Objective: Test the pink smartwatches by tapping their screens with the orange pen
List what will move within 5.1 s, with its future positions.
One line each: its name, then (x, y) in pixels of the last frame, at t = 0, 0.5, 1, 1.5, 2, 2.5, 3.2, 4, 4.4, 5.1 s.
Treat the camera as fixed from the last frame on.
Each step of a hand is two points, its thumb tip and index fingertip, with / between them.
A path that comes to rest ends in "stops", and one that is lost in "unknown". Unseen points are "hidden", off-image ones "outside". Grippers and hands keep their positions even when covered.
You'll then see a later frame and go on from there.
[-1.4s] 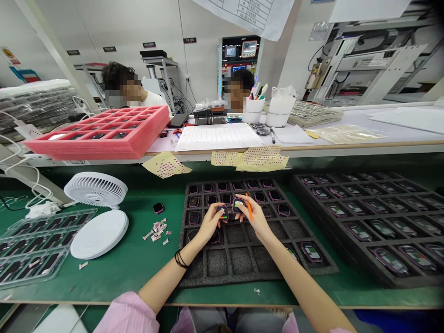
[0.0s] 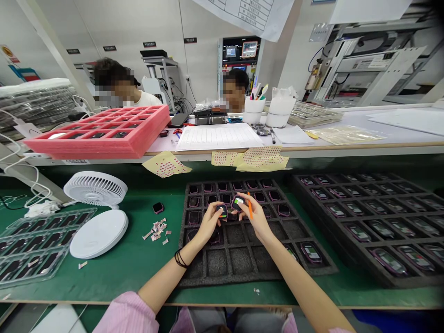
left hand: (224, 208)/(224, 204) (224, 208)/(224, 204) (224, 208)/(223, 204) (225, 210)/(223, 204) (224, 209)/(224, 204) (224, 209)/(224, 204) (225, 209)/(223, 204) (225, 208)/(224, 205) (227, 211)/(226, 207) (230, 216)/(229, 208)

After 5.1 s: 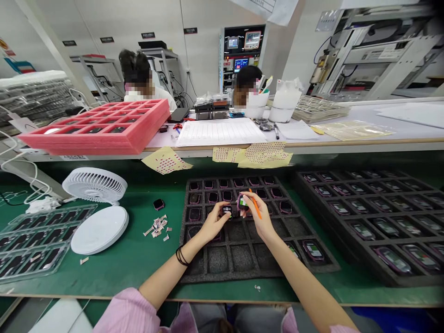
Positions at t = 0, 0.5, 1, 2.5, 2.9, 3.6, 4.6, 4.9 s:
left hand: (231, 213)/(230, 205) (230, 212)/(228, 203) (229, 212)/(229, 204) (226, 209)/(227, 203) (224, 207)/(225, 202) (225, 207)/(225, 200) (224, 207)/(224, 200) (227, 210)/(223, 199)
right hand: (243, 197)/(240, 195) (238, 201)/(239, 190) (241, 198)/(242, 192) (245, 197)/(240, 192) (239, 201)/(239, 190) (241, 199)/(239, 190) (241, 199)/(240, 190) (236, 203)/(238, 190)

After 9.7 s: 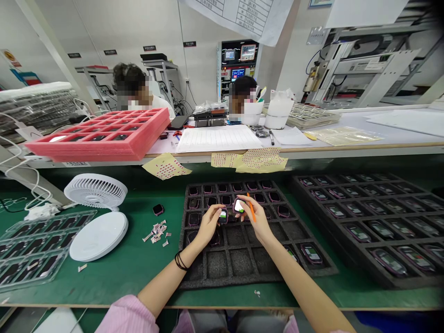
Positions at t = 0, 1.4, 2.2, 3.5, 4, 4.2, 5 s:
right hand: (239, 202)/(237, 197) (238, 203)/(237, 201) (238, 202)/(236, 201) (238, 202)/(237, 202) (232, 210)/(236, 198) stops

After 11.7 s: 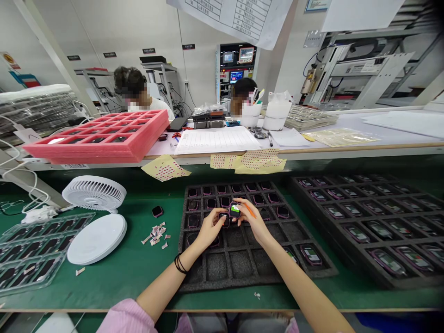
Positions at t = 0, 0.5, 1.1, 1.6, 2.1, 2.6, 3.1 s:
pink smartwatch: (234, 210) (234, 209) (234, 209) (234, 209) (234, 214) (229, 217) (228, 218)
orange pen: (249, 211) (249, 210) (248, 211) (249, 211) (242, 214) (240, 215) (246, 218)
left hand: (226, 216)/(227, 212) (226, 216)/(227, 212) (224, 214)/(225, 211) (227, 218)/(223, 205) (233, 227)/(230, 213) (227, 226)/(229, 211) (229, 225)/(229, 209)
right hand: (238, 205)/(234, 201) (238, 205)/(233, 202) (236, 206)/(233, 201) (237, 206)/(234, 201) (231, 210)/(225, 208) (227, 217)/(222, 208) (230, 218)/(222, 215)

